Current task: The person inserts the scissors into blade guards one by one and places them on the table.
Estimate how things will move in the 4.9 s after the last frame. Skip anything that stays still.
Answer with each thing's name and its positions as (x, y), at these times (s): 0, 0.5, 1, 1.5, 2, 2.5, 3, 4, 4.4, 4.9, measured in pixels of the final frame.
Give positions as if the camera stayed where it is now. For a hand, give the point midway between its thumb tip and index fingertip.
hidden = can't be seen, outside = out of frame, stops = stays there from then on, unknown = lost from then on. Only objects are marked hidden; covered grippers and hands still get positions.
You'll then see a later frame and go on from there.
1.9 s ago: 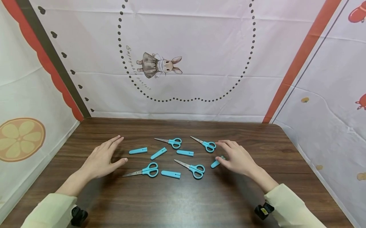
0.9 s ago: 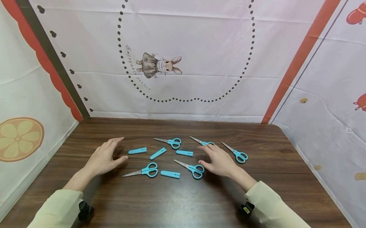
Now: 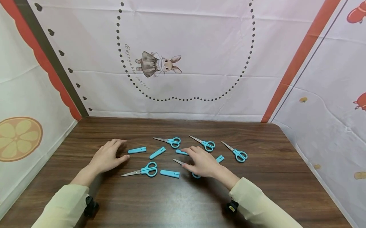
blue-handled scissors: (143, 170) (143, 170) (143, 170) (143, 170) (143, 170) (143, 170) (143, 171) (143, 173) (146, 168) (154, 161)
left hand: (124, 149) (126, 150) (129, 151) (130, 152) (132, 152) (132, 152) (132, 151) (130, 153) stops
right hand: (179, 159) (167, 163) (157, 165) (151, 165) (146, 168) (144, 169) (144, 168) (145, 169) (149, 167) (157, 160)

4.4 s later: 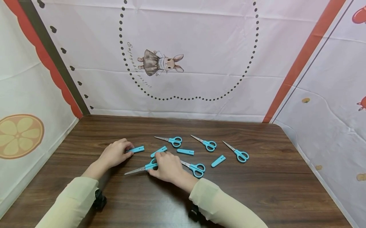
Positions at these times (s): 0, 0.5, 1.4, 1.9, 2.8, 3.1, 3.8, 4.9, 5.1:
blue-handled scissors: (147, 167) (155, 160) (174, 149) (182, 148) (190, 147) (191, 147) stops
blue blade guard: (136, 150) (135, 151) (139, 152) (145, 153) (155, 149) (157, 150) (162, 151) (168, 151) (169, 151)
left hand: (130, 153) (129, 153) (134, 155) (140, 155) (149, 152) (152, 152) (157, 153) (163, 152) (164, 152)
right hand: (150, 166) (158, 160) (176, 148) (185, 146) (193, 146) (193, 146) (191, 149) stops

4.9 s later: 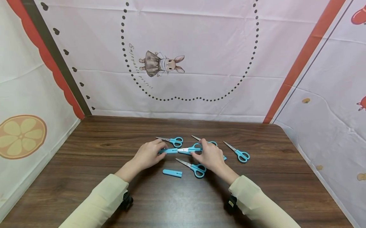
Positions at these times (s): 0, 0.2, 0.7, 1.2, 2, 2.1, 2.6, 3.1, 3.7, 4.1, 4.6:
blue blade guard: (169, 151) (170, 151) (172, 151) (172, 151) (174, 151) (174, 151) (175, 149) (176, 149) (179, 150) (178, 150) (175, 153)
left hand: (164, 152) (165, 152) (167, 152) (167, 152) (169, 152) (170, 152) (171, 150) (172, 150) (174, 150) (172, 150) (169, 154)
right hand: (193, 149) (192, 149) (190, 149) (190, 149) (191, 150) (191, 149) (191, 148) (191, 149) (190, 149) (189, 148) (186, 151)

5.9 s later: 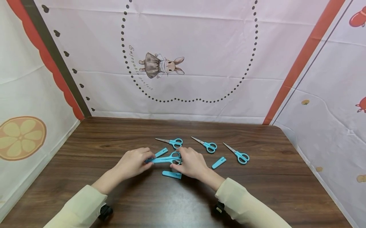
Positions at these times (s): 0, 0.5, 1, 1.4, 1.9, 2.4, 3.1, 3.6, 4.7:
blue-handled scissors: (168, 159) (161, 161) (155, 165) (151, 167) stops
blue blade guard: (157, 160) (149, 163) (142, 166) (139, 167) (137, 169) stops
left hand: (151, 162) (144, 166) (136, 168) (133, 170) (131, 170) (131, 171) (131, 170) (135, 164) (152, 168)
right hand: (171, 159) (163, 160) (157, 164) (154, 167) (152, 167) (152, 167) (153, 164) (156, 162) (175, 160)

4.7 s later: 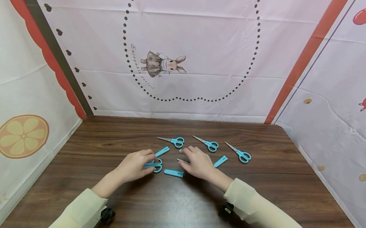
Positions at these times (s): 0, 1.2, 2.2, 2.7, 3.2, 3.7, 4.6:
blue-handled scissors: (183, 161) (183, 161) (194, 166) (193, 164) (195, 163) (196, 161) (196, 158)
left hand: (154, 167) (170, 171) (171, 175) (171, 175) (171, 174) (173, 173) (167, 168)
right hand: (177, 158) (191, 168) (196, 171) (197, 169) (198, 165) (199, 163) (199, 160)

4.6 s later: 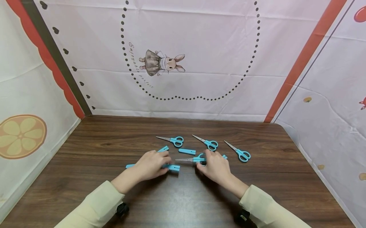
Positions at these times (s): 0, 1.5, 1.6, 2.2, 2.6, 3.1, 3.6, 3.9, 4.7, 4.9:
blue blade guard: (171, 167) (165, 156) (165, 156) (168, 157) (169, 157) (169, 158) (170, 158) (172, 158) (175, 157) (175, 157)
left hand: (167, 168) (162, 158) (162, 158) (164, 158) (165, 159) (166, 160) (167, 159) (168, 160) stops

